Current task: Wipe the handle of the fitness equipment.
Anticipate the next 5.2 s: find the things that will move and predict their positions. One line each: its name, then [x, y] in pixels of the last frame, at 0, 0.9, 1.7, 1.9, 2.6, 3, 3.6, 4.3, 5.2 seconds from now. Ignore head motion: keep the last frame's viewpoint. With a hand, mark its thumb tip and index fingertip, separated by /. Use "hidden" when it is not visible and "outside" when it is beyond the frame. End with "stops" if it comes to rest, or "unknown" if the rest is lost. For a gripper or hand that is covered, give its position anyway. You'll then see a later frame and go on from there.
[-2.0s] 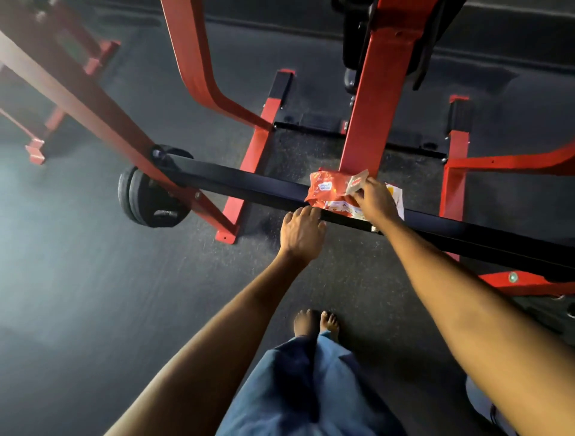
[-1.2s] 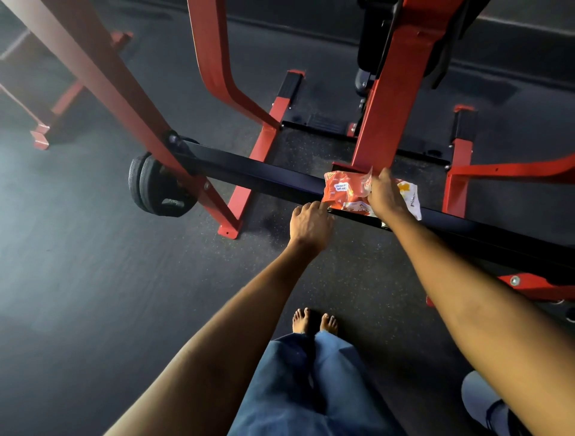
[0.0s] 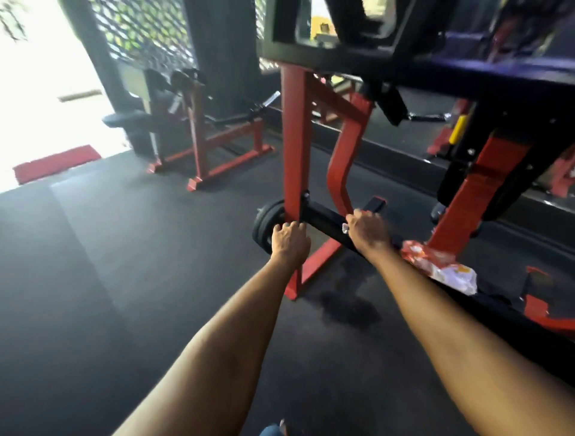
white wet wipe: [346, 228] [166, 159] [198, 97] [207, 80] [255, 57] [273, 52] [281, 46] [256, 34] [223, 40]
left hand: [302, 231]/[297, 228] [126, 161]/[125, 162] [175, 96]/[174, 98] [189, 81]/[189, 84] [243, 56]/[241, 58] [261, 49]/[259, 52] [269, 45]/[268, 48] [250, 34]/[247, 37] [223, 40]/[221, 43]
right hand: [343, 222]/[348, 222] [165, 155]/[173, 152] [198, 92]/[203, 93] [207, 77]/[211, 78] [256, 53]/[259, 55] [274, 48]/[275, 49] [281, 42]/[282, 43] [256, 32]/[256, 33] [223, 38]/[221, 40]

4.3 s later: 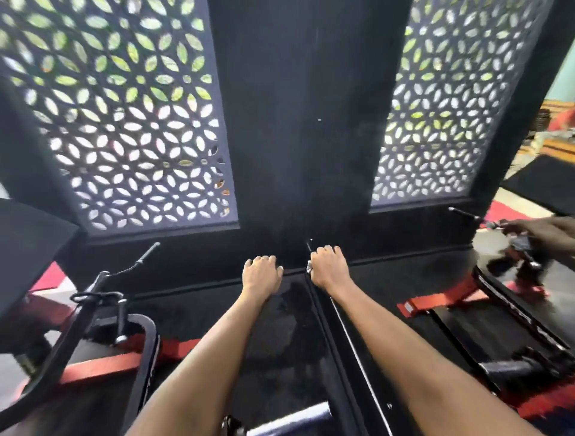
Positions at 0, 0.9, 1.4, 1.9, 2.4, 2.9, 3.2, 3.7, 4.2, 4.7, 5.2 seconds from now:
white wet wipe: [310, 266] [216, 234] [193, 263] [169, 261] [137, 272] [116, 291] [115, 312] [116, 329] [117, 310] [117, 308] [117, 329]
left hand: [279, 265]/[273, 264] [191, 250]/[182, 256] [174, 293]/[164, 301] [164, 283]/[153, 292] [126, 294]/[106, 298] [79, 323]/[62, 320] [70, 335]/[65, 324] [69, 339]/[64, 329] stops
right hand: [311, 261]/[314, 259] [216, 230]/[215, 229] [192, 257]/[191, 258] [165, 256]/[162, 257] [138, 268]/[139, 271] [113, 291]/[115, 293] [119, 312]/[112, 316] [120, 322]/[112, 334] [122, 309]/[112, 316] [122, 313]/[111, 321] [119, 331]/[113, 341]

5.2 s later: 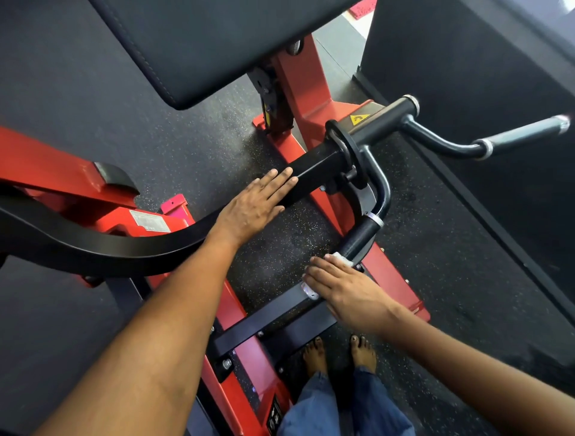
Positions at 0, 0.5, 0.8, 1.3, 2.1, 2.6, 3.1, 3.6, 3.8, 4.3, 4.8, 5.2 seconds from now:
white wet wipe: [331, 268] [328, 262] [314, 280] [348, 243] [374, 270] [358, 229] [377, 229] [360, 258] [343, 287] [341, 247] [314, 279] [311, 281]
right hand: [326, 289]/[310, 277] [339, 258]/[332, 250] [319, 287]/[311, 282] [365, 253]/[346, 231] [374, 270]/[363, 251] [346, 225]/[352, 226] [358, 214]/[375, 227] [366, 238]/[356, 243] [341, 285]/[331, 288] [366, 258]/[340, 235] [315, 272]/[309, 259] [311, 272]/[311, 269]

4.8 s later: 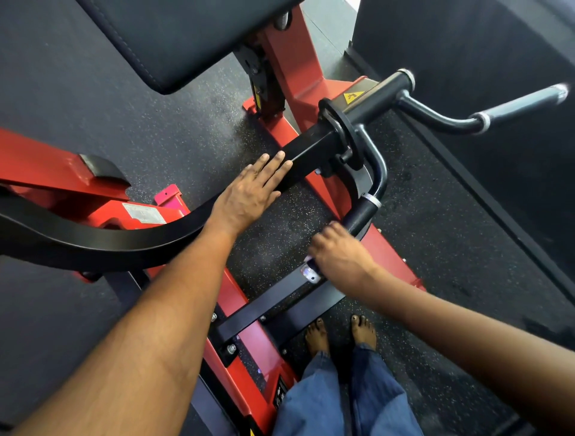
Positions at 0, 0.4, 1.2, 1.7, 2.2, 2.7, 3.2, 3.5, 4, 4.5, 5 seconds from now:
white wet wipe: [314, 262] [311, 263] [361, 218] [338, 229] [362, 201] [368, 233] [369, 223] [365, 217] [352, 256] [325, 261] [346, 215]
right hand: [315, 254]/[308, 242] [311, 254]/[311, 251] [394, 238]/[359, 206] [345, 241]/[332, 230] [387, 231]/[362, 194] [380, 230]/[369, 217] [373, 223]/[362, 212] [368, 216]/[360, 204] [349, 263]/[337, 241] [364, 254]/[327, 236] [358, 218]/[345, 205]

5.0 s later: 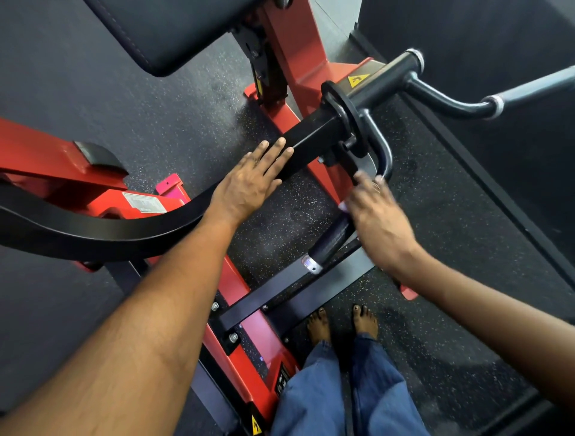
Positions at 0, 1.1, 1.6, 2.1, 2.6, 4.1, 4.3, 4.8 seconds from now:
white wet wipe: [349, 205] [336, 255] [349, 209] [377, 210] [377, 187] [361, 232] [342, 247] [312, 260]
right hand: [361, 208]/[348, 195] [366, 269]/[329, 250] [373, 228]/[340, 203] [377, 218]/[368, 202] [395, 216]/[384, 176] [362, 234]/[350, 213] [340, 255]/[327, 236] [336, 268]/[311, 254]

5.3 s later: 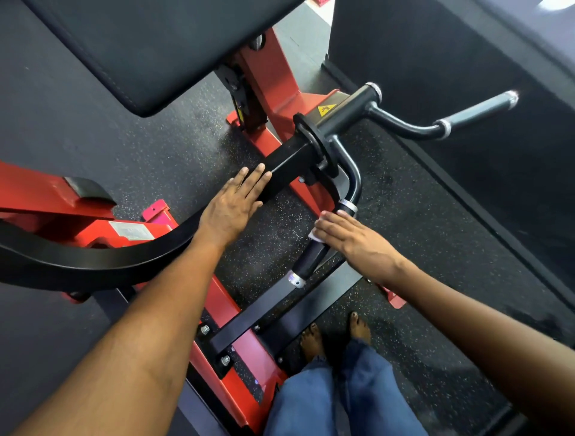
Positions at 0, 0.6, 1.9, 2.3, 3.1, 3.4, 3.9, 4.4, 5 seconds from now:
white wet wipe: [320, 231] [436, 138] [461, 113] [465, 110] [488, 101] [438, 122] [444, 146] [456, 143] [488, 122]
left hand: [258, 202]/[263, 171] [371, 139]/[365, 121] [390, 104]/[371, 80] stops
right hand: [341, 239]/[320, 231] [459, 153]/[449, 121] [478, 126]/[458, 108] [483, 118]/[462, 109] [481, 111]/[467, 109] [451, 132]/[434, 121] [447, 149]/[436, 135] [467, 148]/[455, 131] [495, 120]/[489, 107]

